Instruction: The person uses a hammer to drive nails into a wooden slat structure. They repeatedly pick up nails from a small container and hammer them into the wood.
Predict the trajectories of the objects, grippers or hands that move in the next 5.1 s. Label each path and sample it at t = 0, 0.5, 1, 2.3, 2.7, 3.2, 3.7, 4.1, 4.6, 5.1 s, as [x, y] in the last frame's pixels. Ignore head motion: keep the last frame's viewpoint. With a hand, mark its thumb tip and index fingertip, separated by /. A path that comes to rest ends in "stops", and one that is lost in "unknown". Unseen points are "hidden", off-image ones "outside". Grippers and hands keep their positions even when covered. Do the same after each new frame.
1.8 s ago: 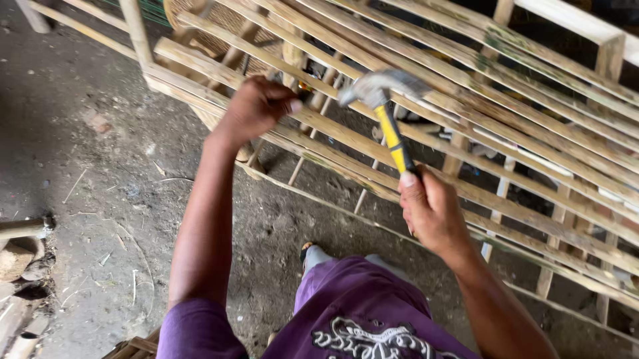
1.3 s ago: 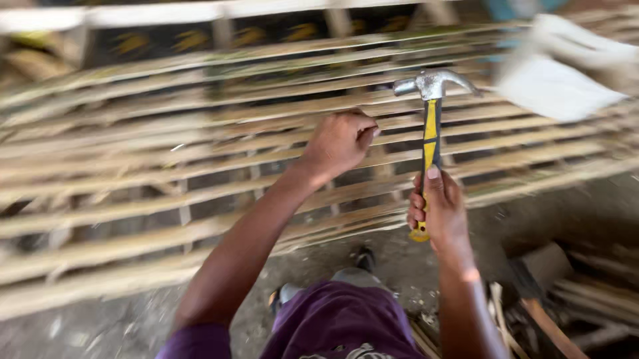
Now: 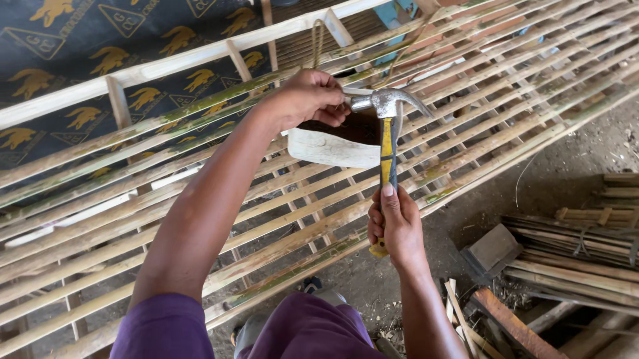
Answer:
claw hammer with yellow and black handle: [388, 150] [302, 164] [175, 278] [90, 309] [73, 323] [86, 307] [64, 329] [86, 308] [42, 325] [45, 326]
left hand: [343, 97]/[343, 95] [228, 157]/[226, 155] [53, 355]/[73, 346] [61, 301]/[64, 302] [71, 297]/[76, 296] [55, 312]/[53, 302] [47, 312]/[44, 310] outside outside outside
right hand: [390, 185]/[376, 201] [317, 199]/[312, 218] [214, 296]/[227, 309] [125, 358]/outside outside outside outside [117, 341]/[145, 348] outside outside

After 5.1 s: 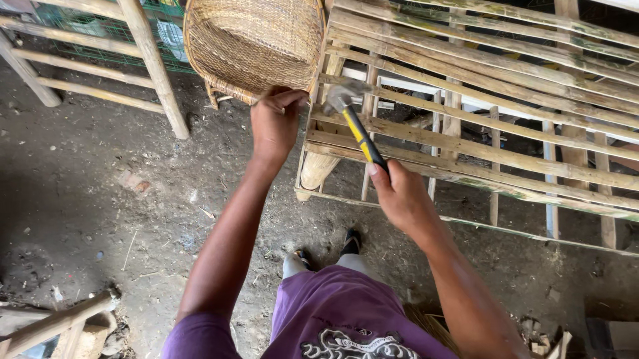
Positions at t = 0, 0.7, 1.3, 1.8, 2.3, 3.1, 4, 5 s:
claw hammer with yellow and black handle: [356, 130] [380, 102] [350, 135] [590, 201] outside outside [634, 188] outside
left hand: [298, 99]/[307, 92] [312, 112]/[312, 100] [288, 110]/[298, 89] [521, 156]/[550, 150] outside outside [587, 141]/[603, 141] [547, 155]/[552, 145]
right hand: [370, 171]/[376, 187] [385, 157]/[382, 168] [366, 173]/[374, 183] [580, 246]/[552, 259] outside outside outside outside

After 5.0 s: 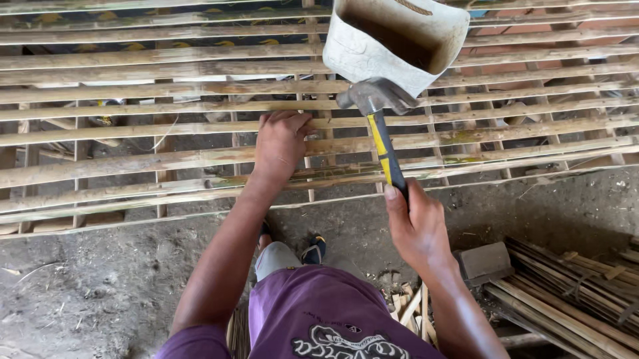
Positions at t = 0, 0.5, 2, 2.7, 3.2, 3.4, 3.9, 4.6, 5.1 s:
claw hammer with yellow and black handle: [381, 140] [407, 131] [469, 110] [459, 111] [293, 141] [289, 144] [266, 136] [318, 121] [287, 120]
left hand: [309, 129]/[309, 118] [300, 123]/[306, 118] [408, 66]/[408, 66] [404, 33]/[407, 33] [217, 108]/[219, 100] [231, 125]/[230, 119] [233, 115]/[236, 110] [220, 116]/[225, 111] [221, 118]/[228, 112]
right hand: [394, 198]/[398, 208] [397, 184]/[397, 182] [460, 143]/[441, 162] [450, 150]/[434, 168] [317, 184]/[328, 191] [309, 181]/[325, 190] [288, 181]/[301, 186] [314, 193]/[314, 196] [280, 163]/[296, 174]

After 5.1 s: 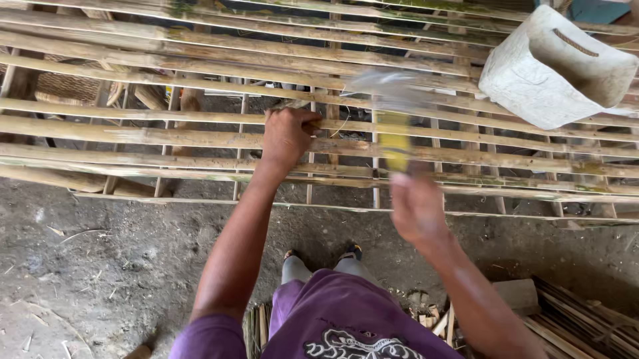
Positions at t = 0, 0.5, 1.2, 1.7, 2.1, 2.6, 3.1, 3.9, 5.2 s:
claw hammer with yellow and black handle: [393, 135] [528, 152] [539, 140] [439, 142] [304, 191] [296, 174] [273, 171] [290, 170] [570, 187]
left hand: [313, 123]/[321, 118] [439, 93]/[446, 96] [459, 105]/[455, 106] [339, 112]/[335, 105] [216, 176]/[216, 166] [242, 158]/[243, 153] [243, 163]/[243, 158] [236, 159]/[239, 153] [532, 114]/[537, 112]
right hand: [382, 172]/[388, 184] [519, 189]/[491, 201] [529, 171]/[504, 185] [448, 183]/[433, 197] [335, 226]/[345, 226] [318, 207]/[325, 219] [300, 209]/[312, 219] [313, 202]/[332, 210] [548, 221]/[523, 232]

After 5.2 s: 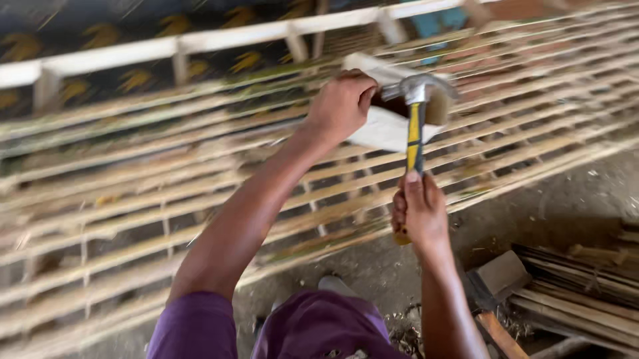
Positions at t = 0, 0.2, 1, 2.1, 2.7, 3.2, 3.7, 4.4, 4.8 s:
claw hammer with yellow and black handle: [414, 140] [430, 138] [420, 124] [112, 300] [66, 302] [83, 287] [14, 316] [225, 208] [444, 154]
left hand: [368, 95]/[371, 92] [370, 121]/[372, 117] [379, 129]/[372, 126] [11, 340]/[4, 333] [57, 304]/[58, 299] [37, 311]/[38, 307] [17, 313]/[29, 302] [118, 246]/[119, 235] [378, 131]/[388, 124]
right hand: [413, 174]/[403, 192] [427, 171]/[414, 184] [422, 158]/[411, 178] [158, 312]/[182, 311] [108, 323]/[140, 317] [124, 305]/[154, 299] [63, 320]/[96, 320] [248, 234]/[256, 248] [444, 188]/[426, 202]

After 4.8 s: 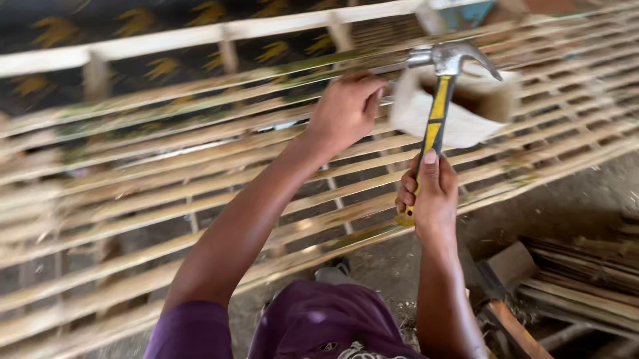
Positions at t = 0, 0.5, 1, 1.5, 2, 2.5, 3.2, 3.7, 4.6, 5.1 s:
claw hammer with yellow and black handle: [436, 120] [479, 125] [476, 121] [470, 117] [412, 99] [227, 147] [157, 175] [171, 175] [170, 174] [179, 182]
small metal nail: hidden hidden hidden [419, 105] [366, 140] hidden hidden hidden hidden hidden
left hand: [374, 95]/[384, 89] [422, 140]/[429, 141] [410, 115]/[411, 114] [414, 105]/[410, 105] [362, 142]/[364, 140] [207, 229]/[212, 215] [156, 217]/[153, 209] [132, 158]/[135, 157] [141, 164]/[145, 164] [114, 166]/[123, 165]
right hand: [433, 153]/[416, 168] [473, 156]/[453, 169] [473, 155]/[453, 168] [469, 152]/[447, 166] [378, 140]/[382, 142] [221, 203]/[230, 204] [170, 213]/[168, 223] [175, 211]/[180, 216] [162, 219]/[179, 238] [187, 223]/[194, 240]

